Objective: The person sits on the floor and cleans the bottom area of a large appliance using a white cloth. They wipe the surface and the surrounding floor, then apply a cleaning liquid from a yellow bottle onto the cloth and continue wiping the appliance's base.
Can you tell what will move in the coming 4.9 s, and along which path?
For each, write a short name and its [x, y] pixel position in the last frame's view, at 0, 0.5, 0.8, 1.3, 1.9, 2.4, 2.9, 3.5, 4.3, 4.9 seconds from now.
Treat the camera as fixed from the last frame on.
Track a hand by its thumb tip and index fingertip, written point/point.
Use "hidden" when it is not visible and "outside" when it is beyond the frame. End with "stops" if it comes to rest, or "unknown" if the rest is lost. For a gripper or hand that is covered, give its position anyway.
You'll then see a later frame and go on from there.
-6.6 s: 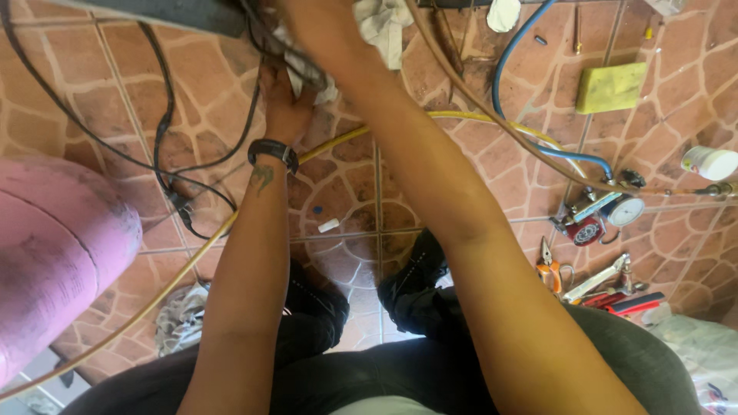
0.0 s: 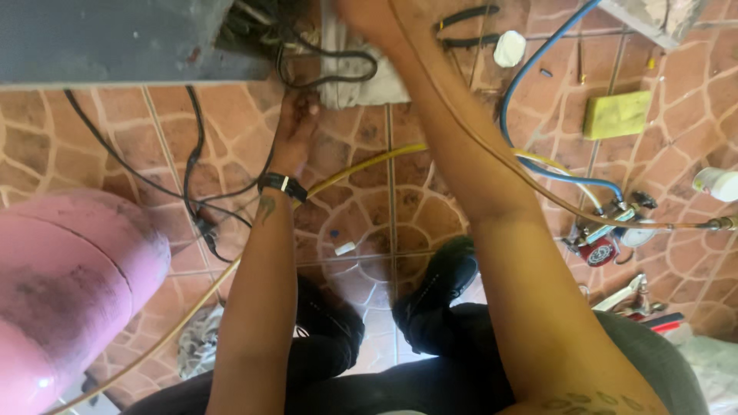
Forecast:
left hand: [317, 113]/[311, 89] [310, 107]/[316, 91] [317, 113]/[320, 99] [316, 127]/[318, 106] [317, 123]/[318, 106] [313, 124]/[318, 102] [314, 115]/[313, 100] [316, 118]/[317, 110] [316, 129]/[317, 118] [322, 126]/[322, 112]

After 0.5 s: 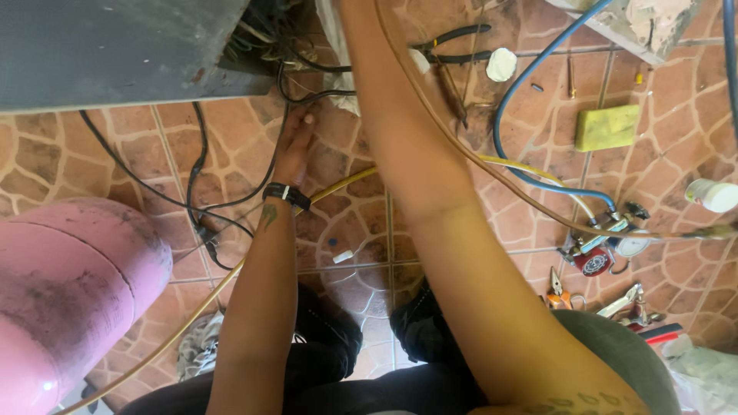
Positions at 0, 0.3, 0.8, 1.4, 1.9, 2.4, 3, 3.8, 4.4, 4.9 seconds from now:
white wiping cloth: hidden hidden outside outside outside outside outside [328, 7] [349, 8] [340, 9]
left hand: [307, 119]/[313, 104] [314, 126]/[317, 111] [313, 139]/[316, 118] [315, 135]/[316, 119] [311, 135]/[315, 114] [312, 127]/[310, 113] [313, 130]/[315, 123] [314, 140]/[315, 130] stops

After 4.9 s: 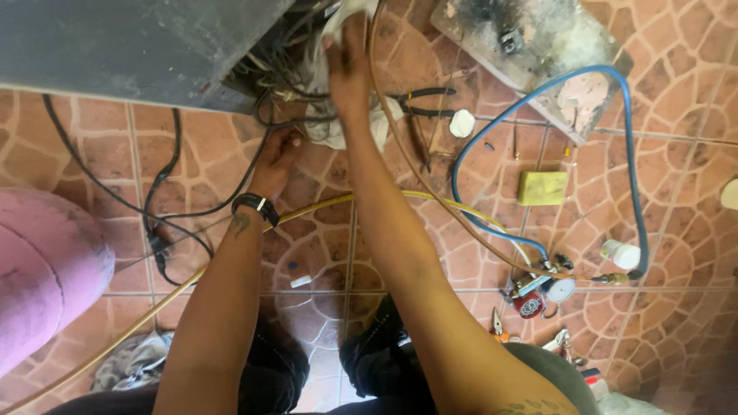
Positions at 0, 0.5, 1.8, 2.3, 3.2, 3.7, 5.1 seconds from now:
white wiping cloth: [331, 40] [332, 41] [300, 58] [296, 58] [289, 57] [283, 53] [303, 38]
left hand: [296, 147]/[298, 138] [312, 173]/[302, 142] [331, 187]/[307, 139] stops
right hand: [329, 55]/[345, 29] [343, 19]/outside [313, 45]/[316, 33] [310, 34]/[311, 21] [298, 31]/[306, 27] [293, 30]/[307, 42] [304, 23]/[334, 39]

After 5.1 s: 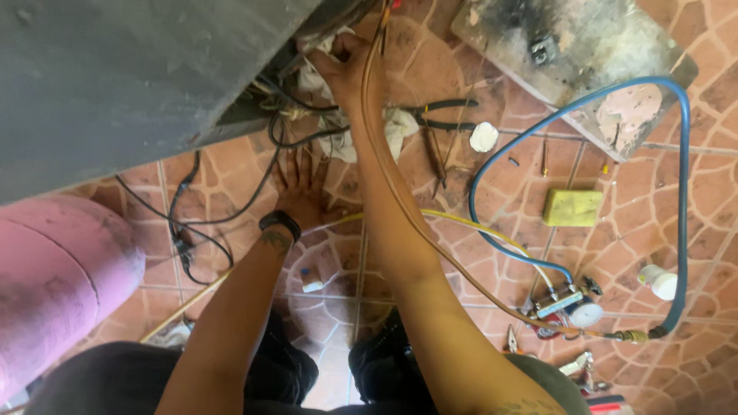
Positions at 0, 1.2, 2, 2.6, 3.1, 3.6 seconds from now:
white wiping cloth: [317, 69] [322, 77] [318, 87] [318, 85] [320, 81] [334, 75]
right hand: [320, 54]/[350, 70] [313, 49]/[315, 44] [314, 47]/[302, 45] [314, 55]/[304, 46] [313, 54]/[306, 51] [333, 60]/[327, 54]

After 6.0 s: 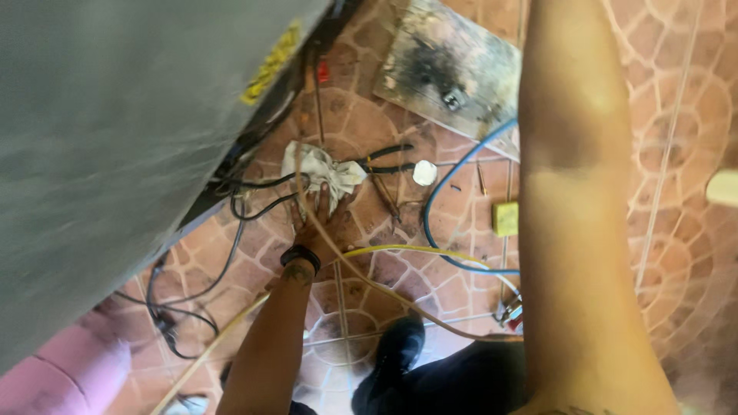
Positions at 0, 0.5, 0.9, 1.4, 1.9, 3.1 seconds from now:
yellow spray bottle: hidden hidden hidden [389, 368] [327, 225] [336, 188]
left hand: [352, 251]/[345, 197] [346, 247]/[333, 198] [350, 259]/[331, 210] [331, 252]/[327, 223] [315, 252]/[308, 222] [315, 256]/[307, 224]

